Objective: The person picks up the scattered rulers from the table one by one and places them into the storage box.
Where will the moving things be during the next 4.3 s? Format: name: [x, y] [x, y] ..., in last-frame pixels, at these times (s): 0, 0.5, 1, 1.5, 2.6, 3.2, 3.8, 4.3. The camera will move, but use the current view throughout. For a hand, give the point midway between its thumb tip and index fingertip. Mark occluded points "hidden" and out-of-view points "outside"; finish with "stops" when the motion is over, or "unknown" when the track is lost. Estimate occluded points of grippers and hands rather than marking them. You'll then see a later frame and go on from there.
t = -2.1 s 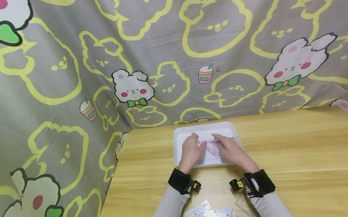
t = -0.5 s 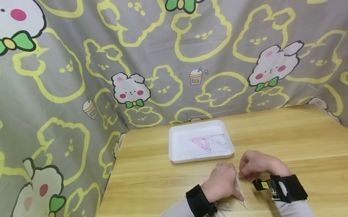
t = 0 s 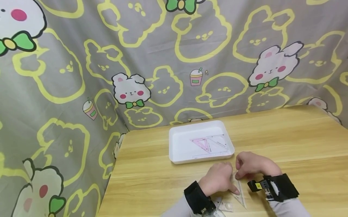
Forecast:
long clear set square: [237, 189] [239, 186] [235, 170] [211, 146] [194, 145] [194, 147] stops
left hand: [239, 187] [244, 183] [232, 156] [209, 136] [190, 135] [190, 141] [191, 142] [198, 139]
right hand: [243, 174] [238, 169] [233, 152] [214, 138] [203, 141] [203, 142] [204, 141] [204, 146]

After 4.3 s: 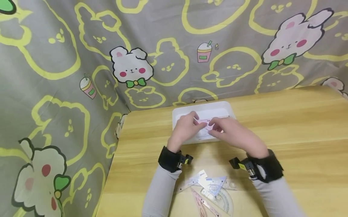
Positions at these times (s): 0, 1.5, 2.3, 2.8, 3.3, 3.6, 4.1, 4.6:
bluish clear set square: [216, 184] [218, 175] [202, 131] [193, 126] [189, 128] [189, 128] [189, 131] [190, 132]
left hand: [205, 123] [221, 180] [205, 130] [193, 121] [189, 120] [189, 122] [188, 125] [190, 125]
right hand: [212, 131] [224, 171] [206, 121] [199, 116] [196, 119] [195, 121] [194, 123] [194, 124]

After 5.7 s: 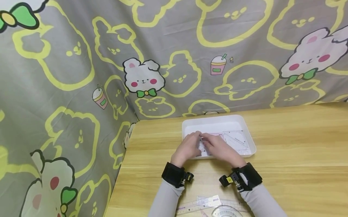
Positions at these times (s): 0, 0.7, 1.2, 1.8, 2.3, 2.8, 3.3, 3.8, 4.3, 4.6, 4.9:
narrow pink set square: hidden outside outside outside outside [216, 198] [216, 168] [203, 134] [195, 132] stops
left hand: [204, 144] [203, 137] [218, 148] [215, 194] outside unknown
right hand: [205, 137] [208, 135] [217, 160] [222, 216] outside unknown

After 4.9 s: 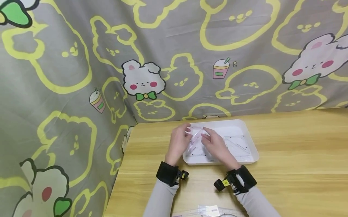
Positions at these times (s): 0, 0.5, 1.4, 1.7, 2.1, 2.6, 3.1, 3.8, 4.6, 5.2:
clear straight ruler with purple markings: [192, 213] [192, 213] [192, 213] [192, 213] [192, 213] [196, 215] [202, 202] [212, 169] [215, 157] [214, 161]
left hand: [194, 130] [195, 132] [195, 134] [199, 132] [207, 157] [199, 216] [202, 202] [209, 168] [209, 151] [209, 156]
right hand: [207, 133] [210, 137] [209, 138] [210, 133] [210, 154] [221, 200] [214, 197] [223, 165] [227, 149] [226, 155]

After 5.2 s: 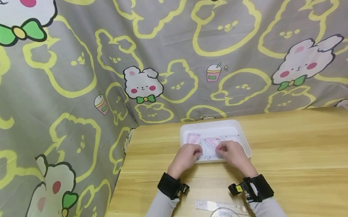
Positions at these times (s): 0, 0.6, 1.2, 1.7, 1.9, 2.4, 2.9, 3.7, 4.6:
clear straight ruler with white label: [217, 206] [217, 206] [217, 206] [217, 206] [217, 206] [217, 206] [214, 202] [215, 182] [209, 148]
left hand: [205, 154] [204, 154] [207, 155] [217, 181] [220, 201] [214, 209] [213, 203] [212, 181] [203, 148]
right hand: [221, 153] [221, 152] [222, 147] [217, 166] [221, 180] [219, 204] [220, 202] [229, 183] [221, 150]

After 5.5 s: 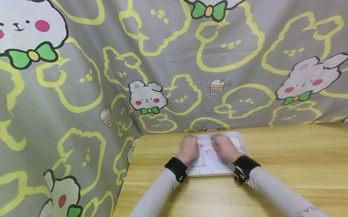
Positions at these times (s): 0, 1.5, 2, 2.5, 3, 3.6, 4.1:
clear protractor: hidden outside outside outside [229, 171] [228, 148] [224, 141]
left hand: [200, 145] outside outside outside [228, 174] [224, 144] [223, 140]
right hand: [217, 143] outside outside outside [240, 172] [234, 146] [234, 141]

